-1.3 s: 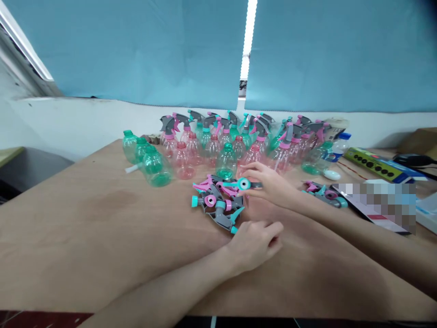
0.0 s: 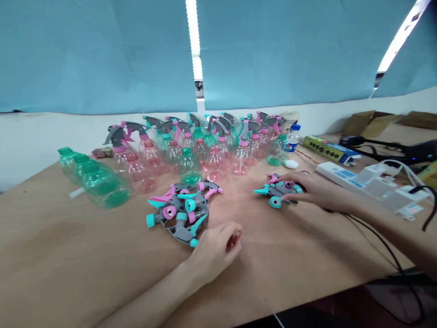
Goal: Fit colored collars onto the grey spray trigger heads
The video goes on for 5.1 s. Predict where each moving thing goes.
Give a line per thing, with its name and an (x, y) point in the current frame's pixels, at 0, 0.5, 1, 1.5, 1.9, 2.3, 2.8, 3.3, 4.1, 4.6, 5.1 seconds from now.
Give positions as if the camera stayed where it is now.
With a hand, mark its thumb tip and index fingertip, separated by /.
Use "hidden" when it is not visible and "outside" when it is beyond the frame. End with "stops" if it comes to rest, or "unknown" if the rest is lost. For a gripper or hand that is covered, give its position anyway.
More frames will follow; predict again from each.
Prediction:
grey spray head with teal collar: (278, 195) (265, 210) (258, 212) (242, 220) (244, 221) (247, 215) (245, 219) (246, 220) (246, 226) stops
small white gasket insert: (275, 202) (266, 208) (256, 214) (237, 218) (240, 220) (244, 213) (241, 217) (243, 218) (243, 226) (241, 231) (238, 236)
left hand: (236, 240)/(240, 241) (235, 236)/(239, 238) (234, 236)/(239, 238) (234, 224)/(235, 221) (240, 228)/(243, 220) (240, 229)/(244, 212) (240, 231)/(244, 219) (238, 230)/(243, 216) (237, 231)/(244, 228) (237, 233)/(242, 235) (239, 239)/(240, 239)
right hand: (281, 200)/(273, 183) (261, 238)/(251, 204) (256, 223)/(251, 211) (236, 230)/(233, 217) (240, 229)/(233, 216) (243, 220)/(233, 204) (240, 224)/(231, 212) (240, 225)/(232, 213) (239, 233)/(231, 222) stops

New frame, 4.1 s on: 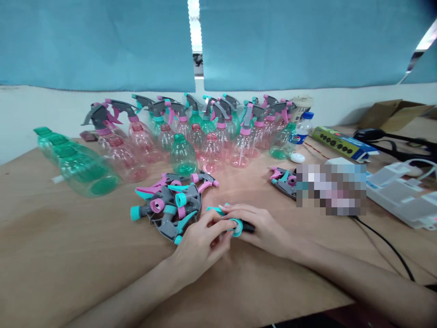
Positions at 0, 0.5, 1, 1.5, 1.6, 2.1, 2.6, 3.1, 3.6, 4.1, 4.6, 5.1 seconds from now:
small white gasket insert: (236, 227) (232, 232) (229, 237) (226, 234) (228, 232) (225, 226) (231, 229) (234, 228) stops
left hand: (228, 233)/(237, 230) (228, 234)/(234, 237) (230, 241)/(231, 241) (234, 239)/(227, 240) (233, 238)/(229, 238) (229, 231)/(224, 229) (235, 235)/(228, 229) (233, 235)/(227, 227) (238, 258)/(241, 242) (241, 255)/(242, 240) (233, 240)/(238, 234) (234, 241)/(238, 230)

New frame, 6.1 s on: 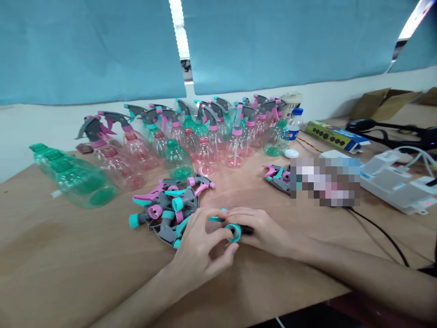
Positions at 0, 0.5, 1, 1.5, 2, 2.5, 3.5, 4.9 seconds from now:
grey spray head with teal collar: (180, 202) (180, 202) (180, 202) (180, 202) (180, 202) (180, 202) (212, 190) (183, 235)
grey spray head with teal collar: (237, 230) (237, 229) (237, 231) (234, 225) (214, 200) (188, 209) (194, 194) (194, 194)
small white gasket insert: (232, 233) (231, 232) (229, 230) (228, 229) (199, 205) (193, 211) (180, 225) hidden
left hand: (231, 241)/(236, 239) (232, 243)/(237, 239) (232, 241)/(235, 238) (232, 245)/(233, 249) (238, 261)/(234, 267) (241, 266)/(237, 266) (228, 242)/(227, 245) (201, 228)/(210, 229)
right hand: (230, 241)/(222, 232) (230, 241)/(222, 232) (229, 240)/(220, 230) (227, 236)/(218, 226) (201, 212)/(203, 195) (172, 227)/(167, 200) (196, 187)/(204, 182) (194, 244)/(191, 237)

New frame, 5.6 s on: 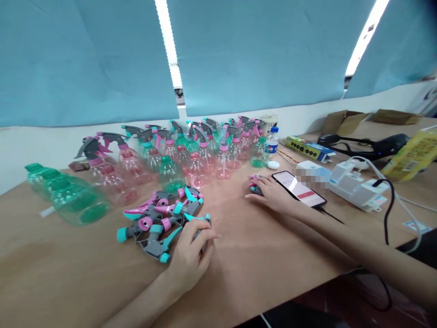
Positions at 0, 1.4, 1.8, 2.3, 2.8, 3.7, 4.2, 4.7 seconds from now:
grey spray head with teal collar: (202, 229) (201, 230) (204, 233) (205, 233) (209, 234) (207, 236) (205, 231) (206, 232)
grey spray head with pink collar: (257, 184) (245, 192) (227, 198) (217, 222) (223, 216) (221, 220) stops
small white gasket insert: hidden hidden (226, 197) (215, 223) (221, 218) (220, 223) stops
left hand: (209, 237)/(218, 240) (210, 239)/(219, 244) (209, 232)/(214, 226) (211, 231)/(212, 226) (214, 229)/(210, 235) (213, 233)/(217, 226) (214, 235)/(220, 225) (216, 232)/(220, 224)
right hand: (247, 197)/(249, 184) (250, 191)/(254, 190) (227, 202)/(224, 193) (215, 232)/(212, 220) (213, 223)/(216, 211) (219, 228)/(212, 218) (218, 233)/(211, 223) (218, 231)/(213, 223)

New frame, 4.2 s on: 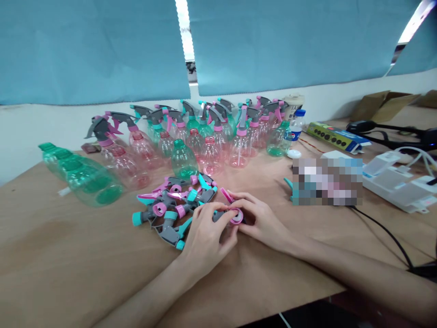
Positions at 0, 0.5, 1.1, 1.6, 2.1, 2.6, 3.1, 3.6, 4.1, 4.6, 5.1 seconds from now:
grey spray head with teal collar: (218, 219) (220, 220) (220, 225) (221, 225) (222, 225) (218, 219) (221, 225) stops
grey spray head with pink collar: (238, 213) (238, 213) (239, 214) (238, 217) (238, 221) (243, 201) (242, 206) (241, 209) (240, 211) (239, 218) (239, 219)
small white gasket insert: (236, 216) (236, 215) (236, 216) (234, 221) hidden hidden hidden (224, 212) (224, 213) (234, 220) (236, 222)
left hand: (231, 225)/(238, 215) (233, 222)/(238, 214) (232, 220)/(237, 216) (231, 222)/(236, 223) (234, 221)/(234, 224) (232, 223)/(230, 227) (222, 220)/(237, 218) (226, 219)/(232, 214) (226, 217)/(230, 211) (232, 219)/(231, 221) (231, 223)/(233, 220)
right hand: (235, 223)/(228, 212) (235, 221)/(230, 213) (234, 223)/(230, 214) (233, 227)/(231, 219) (231, 230)/(231, 223) (235, 213)/(237, 205) (234, 216)/(234, 209) (232, 220)/(231, 210) (231, 225)/(230, 212) (230, 231)/(227, 219) (234, 228)/(227, 219)

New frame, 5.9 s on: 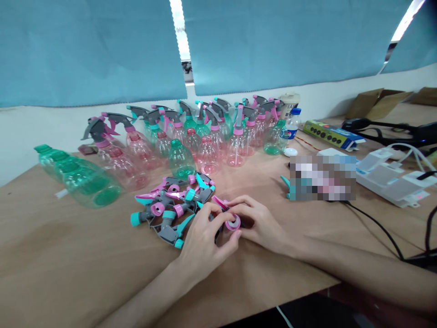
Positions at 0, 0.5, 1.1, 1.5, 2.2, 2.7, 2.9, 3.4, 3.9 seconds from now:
grey spray head with teal collar: (218, 229) (217, 229) (214, 220) (213, 226) stops
grey spray head with pink collar: (236, 219) (236, 216) (235, 219) (236, 198) (163, 210) (167, 206) (165, 206) (165, 206) (147, 220)
small white gasket insert: (234, 222) (234, 219) (234, 223) (234, 197) (159, 213) (163, 210) (162, 209) (162, 209) hidden
left hand: (235, 232)/(237, 223) (233, 228)/(234, 218) (235, 232)/(237, 221) (247, 255)/(252, 254) (249, 260)/(248, 260) (247, 256)/(246, 257) (246, 256)/(246, 259) (246, 256)/(246, 260) (249, 259)/(249, 259)
right hand: (230, 227)/(225, 219) (230, 227)/(225, 217) (230, 227)/(226, 216) (230, 206)/(230, 195) (170, 220)/(166, 203) (173, 210)/(174, 197) (178, 205)/(180, 202) (166, 202)/(166, 193) (140, 238)/(137, 218)

